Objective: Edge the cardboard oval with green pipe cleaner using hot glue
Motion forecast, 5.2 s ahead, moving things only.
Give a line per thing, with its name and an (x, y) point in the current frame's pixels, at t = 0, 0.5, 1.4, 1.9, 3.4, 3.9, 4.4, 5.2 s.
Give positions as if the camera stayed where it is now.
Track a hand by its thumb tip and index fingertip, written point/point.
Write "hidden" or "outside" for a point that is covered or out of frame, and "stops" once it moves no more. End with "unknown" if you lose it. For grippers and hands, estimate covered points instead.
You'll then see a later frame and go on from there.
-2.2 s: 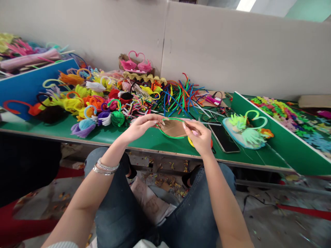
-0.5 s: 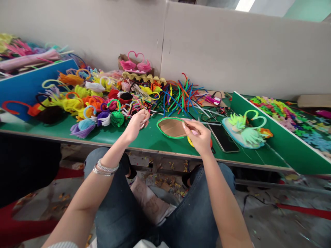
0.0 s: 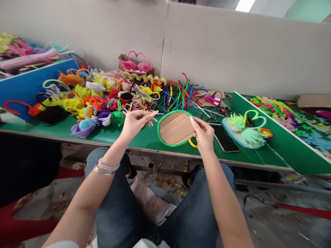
green-edged cardboard oval: (176, 128) (174, 131) (180, 127) (186, 124) (175, 138) (173, 133) (169, 126) (173, 123)
left hand: (156, 113)/(155, 117) (154, 112)/(158, 114) (153, 111)/(147, 122) (163, 134)/(151, 133) (173, 136)/(166, 132) (168, 127)/(163, 126) (165, 124)/(164, 122) (165, 123)/(165, 123)
right hand: (191, 120)/(191, 117) (188, 121)/(186, 119) (194, 119)/(194, 116) (203, 116)/(202, 115) (184, 125)/(184, 125) (194, 118)/(184, 120) (179, 129)/(178, 124) (185, 125)/(184, 122)

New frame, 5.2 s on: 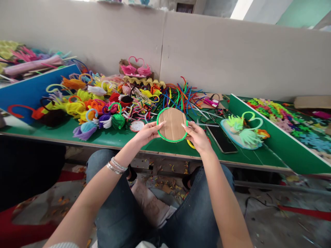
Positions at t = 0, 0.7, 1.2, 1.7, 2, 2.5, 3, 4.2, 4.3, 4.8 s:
green-edged cardboard oval: (172, 125) (169, 126) (171, 121) (172, 124) (172, 122) (166, 123) (163, 141) stops
left hand: (164, 125)/(164, 125) (164, 125)/(161, 125) (159, 131)/(161, 130) (159, 130)/(162, 129) (160, 127)/(164, 122) (160, 122)/(154, 128) (167, 124)/(169, 128) (174, 136)/(168, 138) (173, 136)/(168, 137) (172, 140)/(170, 138)
right hand: (184, 127)/(183, 124) (181, 127)/(179, 125) (200, 117)/(192, 117) (188, 123)/(184, 123) (187, 124)/(184, 122) (190, 122)/(187, 126) (174, 131)/(177, 135) (176, 132)/(178, 140) (176, 132)/(179, 140) (175, 132)/(182, 142)

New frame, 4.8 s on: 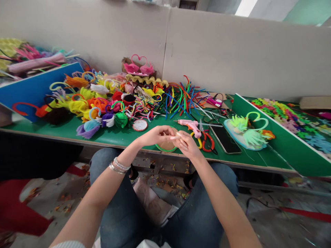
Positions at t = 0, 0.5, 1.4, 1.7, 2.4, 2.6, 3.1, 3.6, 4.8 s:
green-edged cardboard oval: (167, 142) (167, 142) (167, 139) (164, 136) (171, 132) stops
pink hot glue gun: (191, 125) (191, 125) (191, 125) (191, 125) (199, 116) (200, 113) (192, 115) stops
left hand: (176, 139)/(174, 138) (175, 136)/(176, 136) (168, 136)/(164, 123) (168, 132)/(165, 125) (169, 128)/(165, 121) (170, 128)/(167, 122) (170, 127)/(168, 123) stops
right hand: (180, 132)/(186, 142) (185, 128)/(188, 141) (182, 134)/(180, 142) (192, 123)/(196, 122) (196, 123)/(201, 124) (194, 121)/(201, 122) (187, 125)/(197, 118) stops

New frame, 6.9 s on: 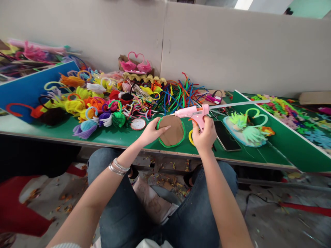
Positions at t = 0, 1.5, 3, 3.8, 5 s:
green-edged cardboard oval: (171, 131) (170, 130) (169, 127) (167, 125) (172, 133)
pink hot glue gun: (194, 113) (195, 113) (201, 111) (200, 112) (195, 122)
left hand: (170, 127)/(167, 123) (169, 126)/(166, 122) (168, 123)/(163, 118) (166, 121)/(161, 117) (166, 126)/(167, 123)
right hand: (194, 121)/(199, 116) (191, 122)/(200, 116) (201, 121)/(206, 116) (201, 121)/(206, 116) (195, 125)/(201, 123)

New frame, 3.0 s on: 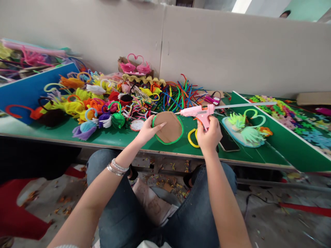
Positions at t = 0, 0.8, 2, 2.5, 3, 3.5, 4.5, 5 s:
green-edged cardboard oval: (168, 127) (166, 126) (171, 134) (167, 133) (168, 147) (154, 132) (152, 123) (154, 122)
pink hot glue gun: (199, 112) (199, 113) (193, 122) (183, 119) stops
green pipe cleaner: hidden hidden hidden hidden hidden hidden (179, 90) (202, 68)
left hand: (167, 124)/(162, 119) (165, 122)/(160, 118) (165, 127)/(166, 123) (163, 125)/(163, 121) (169, 140)/(168, 135) (154, 125)/(155, 121) (149, 116)/(150, 112) (149, 115)/(151, 110)
right hand: (199, 121)/(204, 117) (200, 121)/(205, 116) (194, 125)/(200, 124) (213, 115)/(217, 111) (195, 81)/(200, 88) (180, 98)/(179, 96) (184, 93)/(185, 91) (196, 83)/(196, 82)

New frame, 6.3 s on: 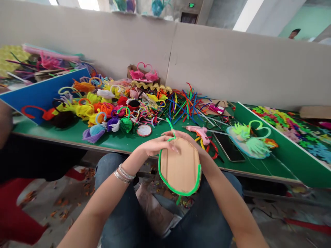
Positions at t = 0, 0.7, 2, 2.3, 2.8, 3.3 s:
green-edged cardboard oval: (179, 164) (168, 143) (172, 141) stops
green pipe cleaner: (172, 130) (201, 145) (196, 139) stops
left hand: (175, 151)/(179, 149) (170, 137)/(167, 133) (173, 139)/(170, 135) stops
right hand: (171, 131)/(165, 135) (193, 128)/(187, 129) (184, 134)/(187, 138) stops

